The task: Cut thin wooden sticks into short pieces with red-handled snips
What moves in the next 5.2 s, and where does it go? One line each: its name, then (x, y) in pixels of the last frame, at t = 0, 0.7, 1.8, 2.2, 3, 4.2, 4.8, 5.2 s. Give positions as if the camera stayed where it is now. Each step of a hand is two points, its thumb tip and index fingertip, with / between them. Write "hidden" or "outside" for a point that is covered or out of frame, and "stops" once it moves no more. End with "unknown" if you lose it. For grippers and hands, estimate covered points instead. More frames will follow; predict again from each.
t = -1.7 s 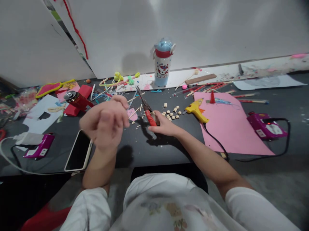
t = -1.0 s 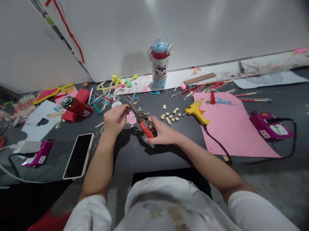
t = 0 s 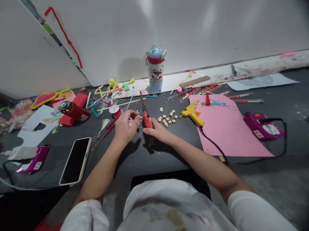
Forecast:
thin wooden stick: (107, 118) (115, 107) (123, 107) (99, 126) (126, 112) (111, 112) stops
left hand: (139, 117)/(137, 114) (153, 124)/(151, 119) (130, 114)/(127, 106) (123, 115)/(127, 110) (123, 115)/(127, 110) (153, 129)/(152, 118) (152, 128)/(150, 119) (151, 127)/(150, 119)

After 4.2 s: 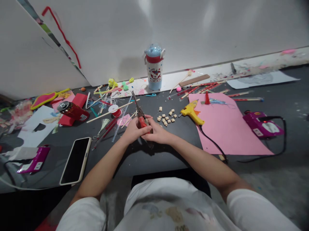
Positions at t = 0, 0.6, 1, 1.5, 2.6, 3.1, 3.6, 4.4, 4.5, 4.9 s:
red-handled snips: (141, 118) (140, 118) (140, 117) hidden (138, 124) (138, 124) (144, 115) (140, 119) stops
thin wooden stick: (110, 112) (109, 112) (109, 111) (122, 106) (125, 111) (124, 113) (120, 108) (106, 114) stops
left hand: (152, 128)/(151, 118) (151, 127)/(149, 119) (150, 126)/(149, 119) (129, 115)/(127, 106) (123, 114)/(126, 116) (123, 115)/(126, 120) (128, 112)/(125, 106) (151, 128)/(149, 120) stops

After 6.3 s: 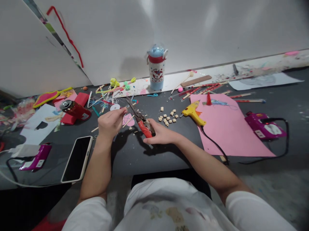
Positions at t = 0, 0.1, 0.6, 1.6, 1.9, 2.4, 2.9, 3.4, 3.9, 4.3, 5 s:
red-handled snips: (141, 123) (141, 123) (141, 123) (139, 124) (145, 115) (141, 119) (141, 118) (141, 117) (142, 120) (140, 124) (139, 124)
thin wooden stick: (97, 128) (97, 128) (96, 130) (112, 113) (117, 109) (109, 112) (107, 114) (112, 111) (101, 123) (125, 113) (126, 113)
right hand: (143, 142)/(144, 126) (144, 143)/(144, 126) (145, 142)/(145, 126) (143, 141)/(146, 129) (143, 132)/(147, 123) (141, 138)/(140, 120) (141, 138)/(141, 116) (142, 135)/(142, 119) (143, 138)/(145, 124) (145, 142)/(145, 123) (144, 141)/(146, 127)

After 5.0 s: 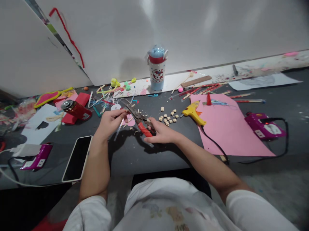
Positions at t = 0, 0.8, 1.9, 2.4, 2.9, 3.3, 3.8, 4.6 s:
red-handled snips: (140, 124) (142, 122) (144, 118) (143, 118) (143, 119) (143, 119) (142, 116) (140, 123)
thin wooden stick: (127, 113) (97, 132) (102, 124) (113, 114) (111, 115) (110, 115) (114, 113) (101, 131)
left hand: (127, 114)/(129, 114) (124, 116)/(128, 110) (130, 113)/(130, 108) (150, 121)/(150, 115) (154, 125)/(151, 121) (153, 126)/(152, 122) (152, 122)/(149, 116) (127, 113)/(128, 111)
right hand: (145, 141)/(147, 126) (145, 139)/(146, 127) (145, 135)/(147, 124) (143, 138)/(142, 123) (142, 138)/(139, 125) (143, 138)/(139, 127) (143, 135)/(143, 124) (145, 142)/(145, 122)

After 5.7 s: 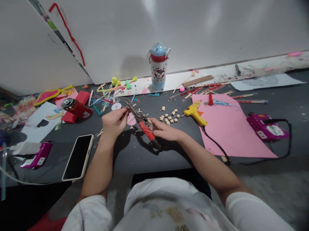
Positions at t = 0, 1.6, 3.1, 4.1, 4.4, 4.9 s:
red-handled snips: (142, 124) (141, 124) (144, 115) stops
thin wooden stick: (100, 133) (102, 131) (121, 111) (113, 115) (113, 115) (117, 112)
left hand: (128, 113)/(129, 111) (128, 114)/(131, 111) (149, 120)/(148, 116) (154, 124)/(154, 120) (154, 124)/(154, 120) (150, 119)/(148, 114)
right hand: (152, 133)/(146, 126) (148, 136)/(150, 127) (145, 127)/(146, 125) (143, 136)/(140, 120) (143, 136)/(142, 116) (144, 133)/(142, 122)

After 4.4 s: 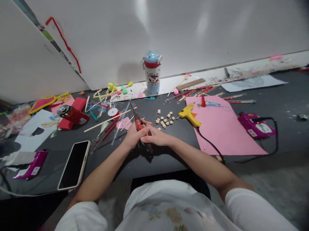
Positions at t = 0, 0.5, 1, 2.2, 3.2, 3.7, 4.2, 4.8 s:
thin wooden stick: (109, 120) (113, 117) (114, 115) (97, 131) (114, 117) (115, 113) (111, 117) (111, 116)
left hand: (149, 128)/(149, 124) (145, 123)/(144, 118) (127, 116)/(126, 110) (123, 117)/(126, 112) (134, 119)/(132, 122) (144, 121)/(146, 119) (148, 127)/(148, 122) (148, 127)/(148, 123)
right hand: (139, 140)/(138, 120) (140, 137)/(138, 126) (145, 130)/(143, 126) (141, 138)/(143, 128) (141, 130)/(142, 129) (141, 134)/(142, 128) (141, 137)/(137, 126) (140, 136)/(138, 122)

